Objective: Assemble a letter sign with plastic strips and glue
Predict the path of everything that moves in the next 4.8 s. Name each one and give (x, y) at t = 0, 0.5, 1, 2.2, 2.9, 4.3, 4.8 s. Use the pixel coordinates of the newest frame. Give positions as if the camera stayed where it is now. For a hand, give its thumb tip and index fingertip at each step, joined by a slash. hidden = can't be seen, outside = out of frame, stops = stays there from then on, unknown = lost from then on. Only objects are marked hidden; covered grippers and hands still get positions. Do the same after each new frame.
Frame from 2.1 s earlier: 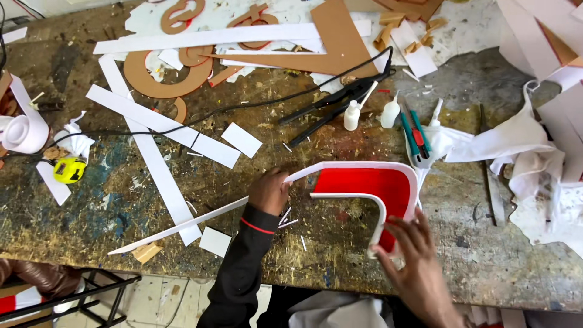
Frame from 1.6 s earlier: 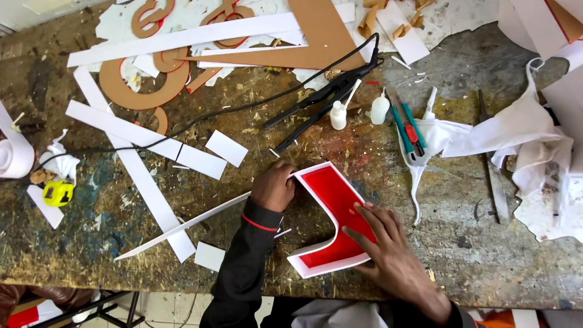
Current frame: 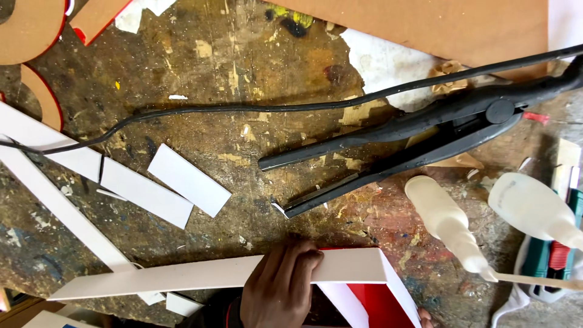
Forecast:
red letter with white plastic side strip: (375, 299) (381, 300) (386, 317) outside outside outside outside
left hand: (315, 253)/(314, 261) (319, 258)/(320, 249) (320, 262)/(329, 253) outside outside outside (307, 301)/(321, 290)

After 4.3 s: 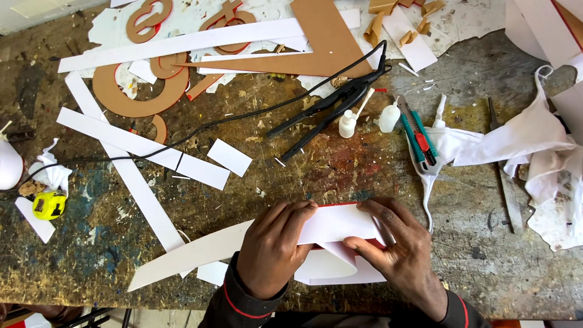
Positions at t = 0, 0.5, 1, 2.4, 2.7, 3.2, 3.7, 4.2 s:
red letter with white plastic side strip: (344, 242) (357, 227) (342, 214) (336, 204) (333, 197) (334, 213) (354, 239) (357, 239)
translucent glue squeeze bottle: (389, 118) (389, 118) (389, 118) (389, 118) (389, 118) (389, 118) (389, 118) (391, 188)
left hand: (299, 228)/(313, 207) (294, 184)/(300, 173) (293, 195)/(292, 182) (304, 174)/(311, 160) (302, 169)/(311, 157) (298, 173)/(314, 169) (301, 183)/(316, 176) (306, 181)/(317, 175)
right hand: (347, 242)/(360, 207) (326, 170)/(332, 158) (303, 172)/(306, 161) (380, 237)/(370, 219) (368, 221)/(361, 209) (348, 195)/(344, 188) (356, 167)/(361, 158) (360, 202)/(393, 179)

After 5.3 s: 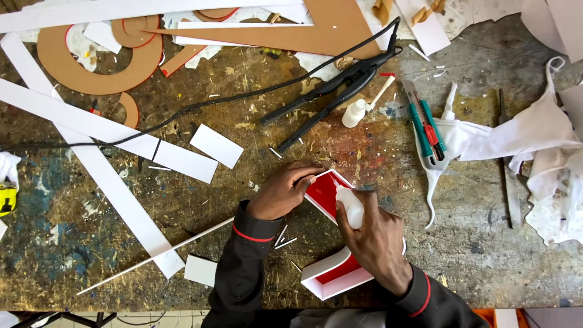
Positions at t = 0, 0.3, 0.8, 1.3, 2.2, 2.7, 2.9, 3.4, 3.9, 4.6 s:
red letter with white plastic side strip: (357, 239) (356, 239) (359, 239) (358, 239) (367, 238) (359, 224) (352, 216) (336, 188) (329, 181) (333, 191)
translucent glue squeeze bottle: (350, 206) (350, 207) (337, 211) (342, 208) (388, 144) (387, 126) stops
white spray bottle with long nozzle: (354, 113) (354, 113) (354, 113) (354, 113) (354, 113) (354, 113) (354, 113) (359, 124) (389, 238) (396, 240)
left hand: (312, 177)/(322, 170) (311, 177)/(322, 170) (311, 178)/(321, 169) (312, 178)/(321, 169) (311, 179)/(319, 173) (311, 179)/(312, 176) (313, 180)/(311, 177) (314, 178)/(304, 168) (315, 175)/(306, 166) (314, 180)/(308, 176)
right hand: (338, 207)/(354, 195) (339, 208)/(354, 195) (327, 215)/(339, 198) (332, 211)/(343, 197) (387, 164)/(408, 145) (380, 185)/(373, 191) (358, 173)/(372, 127) (349, 129)/(363, 115) (384, 250)/(379, 235) (385, 237)/(373, 240)

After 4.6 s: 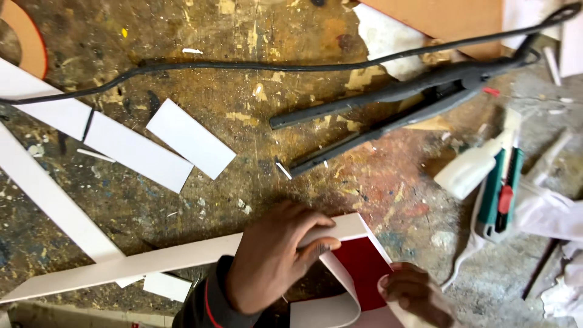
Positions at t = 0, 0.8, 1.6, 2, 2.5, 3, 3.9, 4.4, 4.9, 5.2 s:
red letter with white plastic side strip: (364, 278) (368, 316) (364, 315) (372, 316) (374, 322) (370, 319) (366, 302) (372, 311) stops
white spray bottle with long nozzle: (412, 314) (359, 279) (356, 257) (438, 258) hidden hidden (417, 205) stops
left hand: (339, 246)/(328, 229) (337, 251)/(329, 224) (336, 248)/(324, 226) (332, 246)/(328, 230) (331, 231)/(321, 229) (323, 234)/(301, 246) (287, 217)/(291, 212) (284, 225)/(290, 219) (288, 227)/(295, 219) (291, 230)/(294, 228)
right hand: (400, 308)/(381, 294) (344, 285)/(362, 315) (348, 271)/(342, 257) (404, 298)/(429, 265) (352, 265)/(354, 256) (362, 250)/(355, 247) (353, 240)/(354, 239) (348, 240)/(350, 241) (348, 238)/(348, 237) (358, 240)/(353, 247)

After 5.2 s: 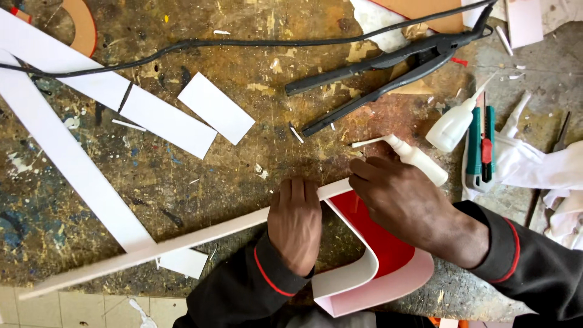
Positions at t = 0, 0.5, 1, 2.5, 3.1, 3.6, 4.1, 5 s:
red letter with white plastic side strip: (388, 251) (364, 216) (359, 208) (363, 216) (393, 252) (389, 250) (393, 252) (398, 250)
translucent glue squeeze bottle: (450, 128) (450, 128) (450, 128) (450, 128) (450, 128) (450, 128) (476, 147) (371, 232)
left hand: (307, 194)/(309, 191) (303, 190)/(304, 192) (298, 181)/(305, 189) (308, 190)/(310, 191) (321, 195)/(323, 189) (321, 189)/(325, 184) (326, 189)/(330, 186) (331, 200)/(343, 184)
right hand: (369, 188)/(366, 194) (362, 178)/(357, 180) (367, 185)/(347, 175) (353, 183)/(340, 168) (359, 179)/(351, 178) (380, 199)/(373, 179) (471, 185)/(496, 153) (371, 238)/(389, 218)

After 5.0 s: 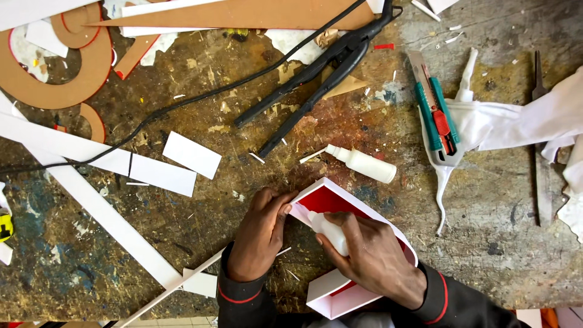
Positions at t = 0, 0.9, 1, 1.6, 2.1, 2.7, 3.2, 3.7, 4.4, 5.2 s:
red letter with white plastic side strip: (360, 246) (360, 250) (361, 250) (361, 247) (359, 249) (358, 250) (358, 250) (358, 250) (362, 251) (375, 253)
translucent glue squeeze bottle: (332, 232) (344, 226) (335, 230) (352, 234) (347, 233) (345, 236) (348, 237) (346, 234) (398, 230) (369, 134)
white spray bottle with long nozzle: (367, 165) (367, 165) (367, 165) (367, 165) (367, 165) (367, 165) (367, 165) (367, 165) (367, 165) (355, 164)
left hand: (285, 210)/(295, 194) (285, 210)/(292, 194) (284, 209)/(291, 194) (278, 210)/(290, 199) (275, 216)/(288, 200) (275, 214)/(287, 201) (275, 216)/(288, 201) (275, 216)/(288, 201) (273, 223)/(288, 202) (279, 214)/(284, 204)
right hand: (321, 239)/(334, 217) (331, 236)/(347, 214) (326, 239)/(340, 217) (342, 238)/(351, 213) (339, 242)/(346, 213) (335, 246)/(343, 215) (337, 244)/(345, 215) (337, 242)/(344, 214) (386, 241)/(406, 212) (344, 189)/(358, 168)

